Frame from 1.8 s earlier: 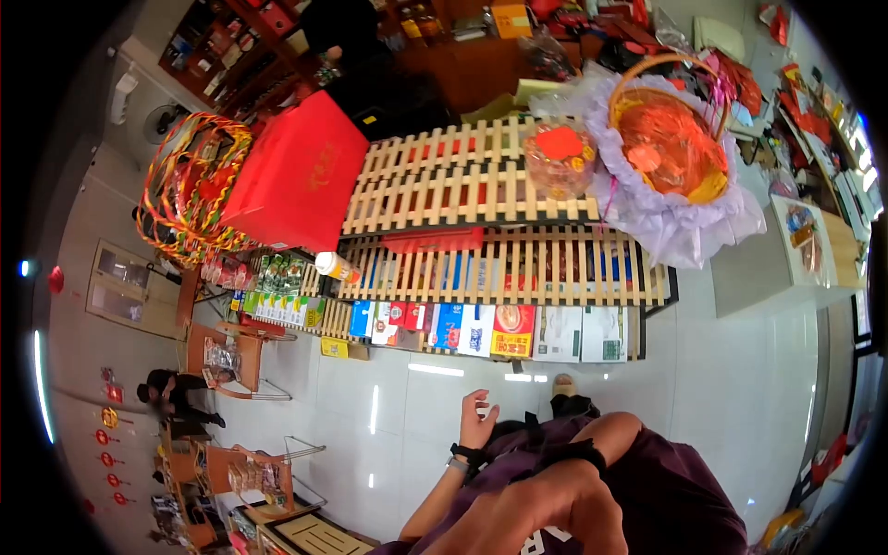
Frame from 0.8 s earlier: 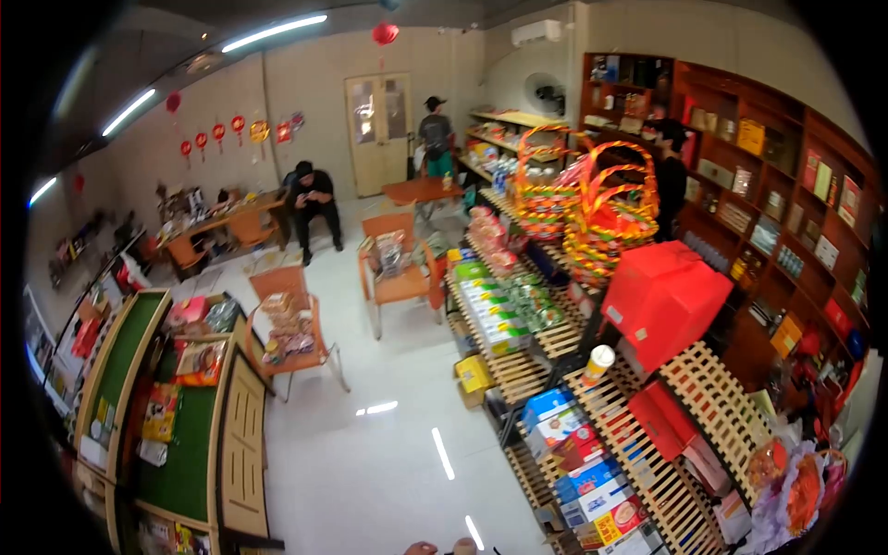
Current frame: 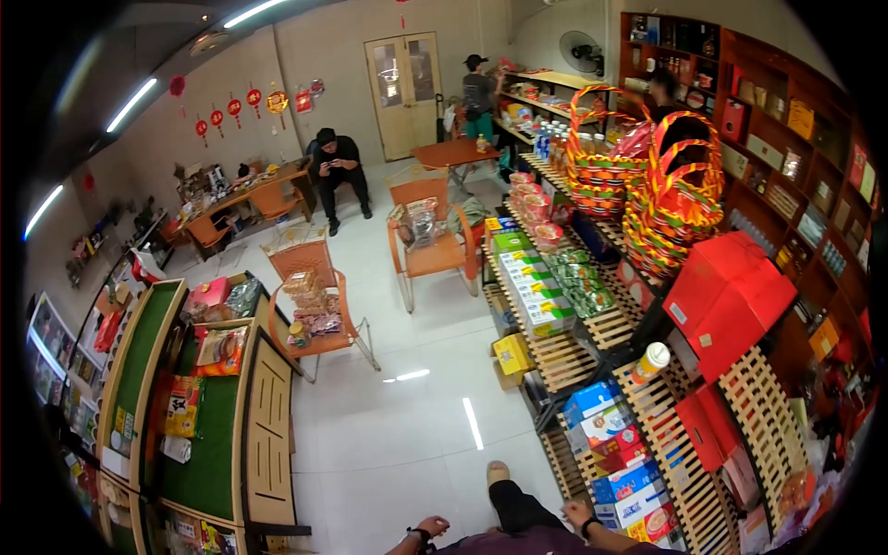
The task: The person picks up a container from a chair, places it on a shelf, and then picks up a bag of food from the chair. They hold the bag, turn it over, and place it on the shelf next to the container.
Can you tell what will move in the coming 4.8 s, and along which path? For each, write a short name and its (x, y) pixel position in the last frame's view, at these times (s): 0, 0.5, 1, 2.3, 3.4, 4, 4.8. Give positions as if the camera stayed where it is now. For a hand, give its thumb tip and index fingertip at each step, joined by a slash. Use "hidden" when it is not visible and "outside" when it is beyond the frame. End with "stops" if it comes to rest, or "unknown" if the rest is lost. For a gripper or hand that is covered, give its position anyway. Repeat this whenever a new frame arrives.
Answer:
left hand: (450, 519)/(446, 520) (433, 462)/(431, 464) (419, 460)/(418, 465) unknown
right hand: (561, 506)/(561, 509) (527, 442)/(528, 446) (490, 428)/(492, 432) unknown

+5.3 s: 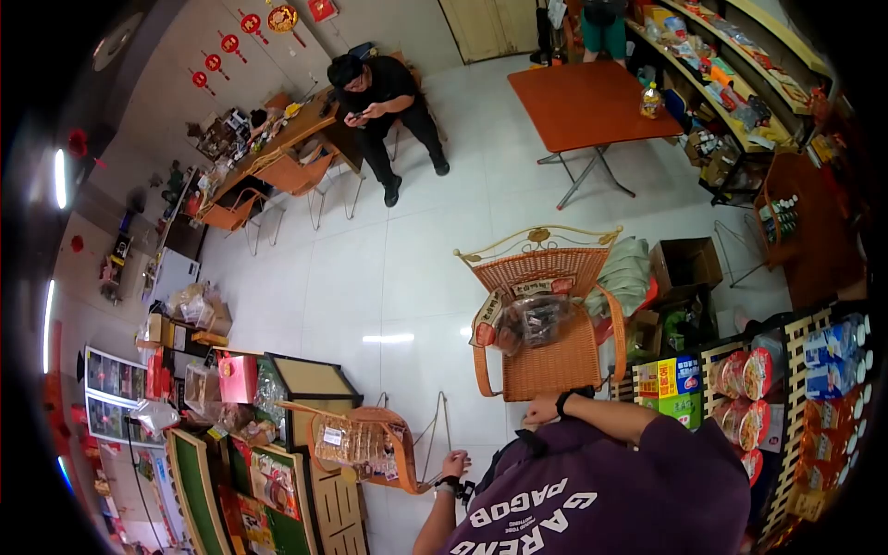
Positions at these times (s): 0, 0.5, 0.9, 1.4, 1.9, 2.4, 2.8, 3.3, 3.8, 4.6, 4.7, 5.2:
clear plastic pack of dark snack sticks: (541, 321) (541, 321) (531, 324) (538, 361) (526, 456) outside outside outside outside outside outside outside
left hand: (465, 450)/(466, 449) (500, 482)/(500, 481) (533, 508)/(532, 508) (515, 493)/(515, 492) (531, 515)/(523, 516) (521, 546)/outside outside outside outside outside outside outside
right hand: (526, 416)/(537, 415) (552, 299)/(555, 293) (535, 306)/(540, 304) (545, 363)/(546, 360) (530, 453)/(526, 452) outside outside outside outside outside outside outside

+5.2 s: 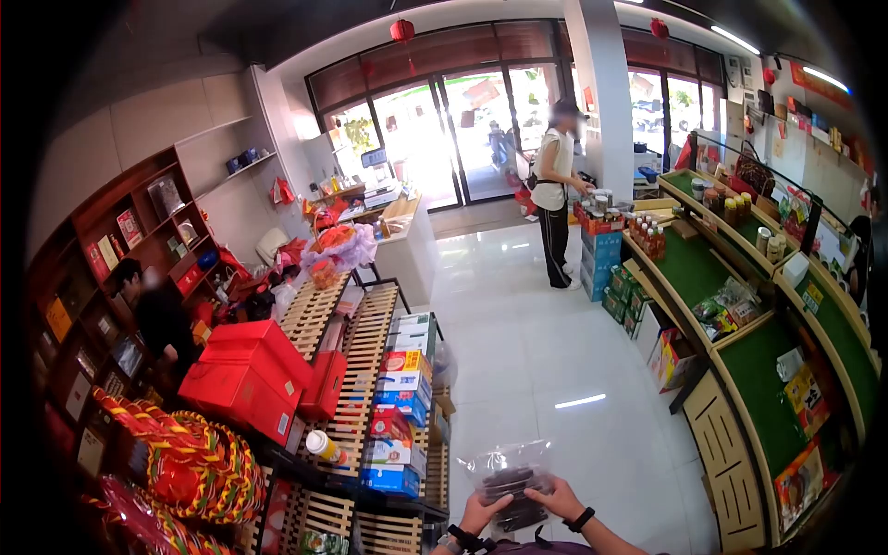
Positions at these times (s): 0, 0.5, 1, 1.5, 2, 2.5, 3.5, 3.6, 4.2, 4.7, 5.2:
clear plastic pack of dark snack sticks: (513, 490) (472, 455) (477, 415) (492, 362) (497, 349) (433, 328) (333, 321) (328, 313) (314, 302) (311, 290) (308, 295)
left hand: (508, 496)/(506, 486) (465, 457)/(465, 449) (475, 407)/(473, 403) (496, 353)/(487, 350) (497, 345)/(490, 342) (439, 334)/(433, 331) (345, 316)/(331, 319) (338, 308)/(326, 312) (313, 295)/(307, 305) (327, 277)/(312, 274) (333, 278)/(319, 280)
right hand: (529, 488)/(533, 478) (481, 452)/(487, 449) (488, 400)/(490, 396) (502, 345)/(499, 347) (503, 336)/(501, 337) (438, 307)/(437, 306) (358, 296)/(348, 294) (352, 288)/(343, 286) (334, 275)/(329, 274) (349, 274)/(342, 272) (414, 314)/(414, 318)

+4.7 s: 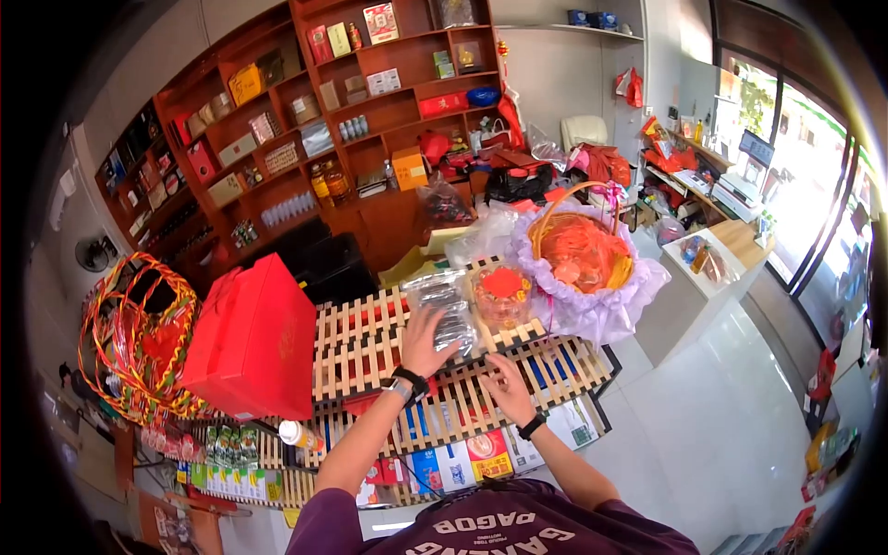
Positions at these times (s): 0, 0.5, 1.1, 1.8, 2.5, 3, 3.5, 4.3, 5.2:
left hand: (456, 338)/(440, 308) (473, 343)/(461, 315) (474, 357)/(461, 317) (446, 491)/(438, 482) outside outside outside outside outside
right hand: (486, 377)/(490, 355) (537, 467)/(536, 464) (547, 496)/(548, 497) (544, 501)/(545, 501) (474, 472)/(478, 475) (436, 545)/(441, 542) outside outside (315, 534)/(320, 531)

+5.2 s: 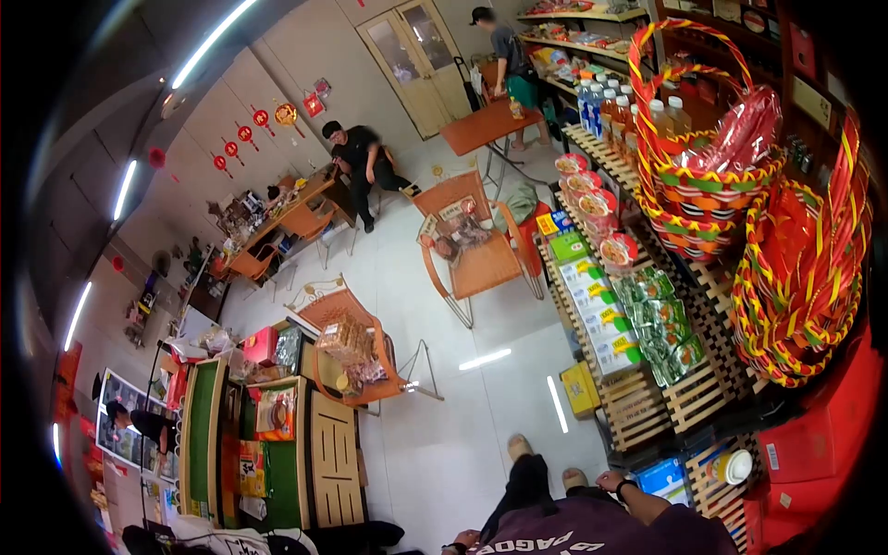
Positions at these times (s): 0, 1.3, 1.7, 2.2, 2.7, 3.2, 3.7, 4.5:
left hand: (482, 527)/(483, 527) (389, 365)/(393, 365) (310, 233)/(316, 233) (309, 177)/(339, 186) (316, 162)/(305, 147) (311, 161)/(301, 147) (303, 159)/(322, 147) (343, 133)/(345, 126)
right hand: (594, 478)/(597, 478) (552, 392)/(557, 393) (541, 344)/(542, 346) (543, 343)/(544, 345) (512, 306)/(516, 308) (499, 277)/(501, 279) (476, 254)/(476, 257) (452, 211)/(449, 207)

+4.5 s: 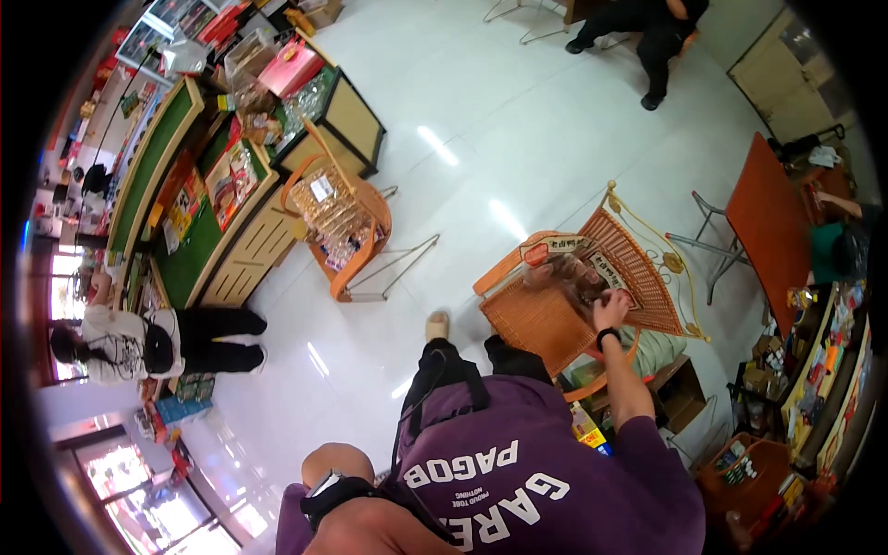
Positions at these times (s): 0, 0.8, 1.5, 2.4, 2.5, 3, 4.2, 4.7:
bag of braised duck wings with cream and red label: (594, 283) (595, 285) (595, 288) (569, 308) (560, 312) (386, 382) (288, 460) (253, 460)
right hand: (599, 300)/(606, 291) (607, 290)/(626, 280) (608, 299)/(621, 288) (580, 327)/(582, 325) (567, 331)/(570, 329) (398, 411)/(400, 405) (289, 491)/(281, 477) (242, 478)/(240, 468)

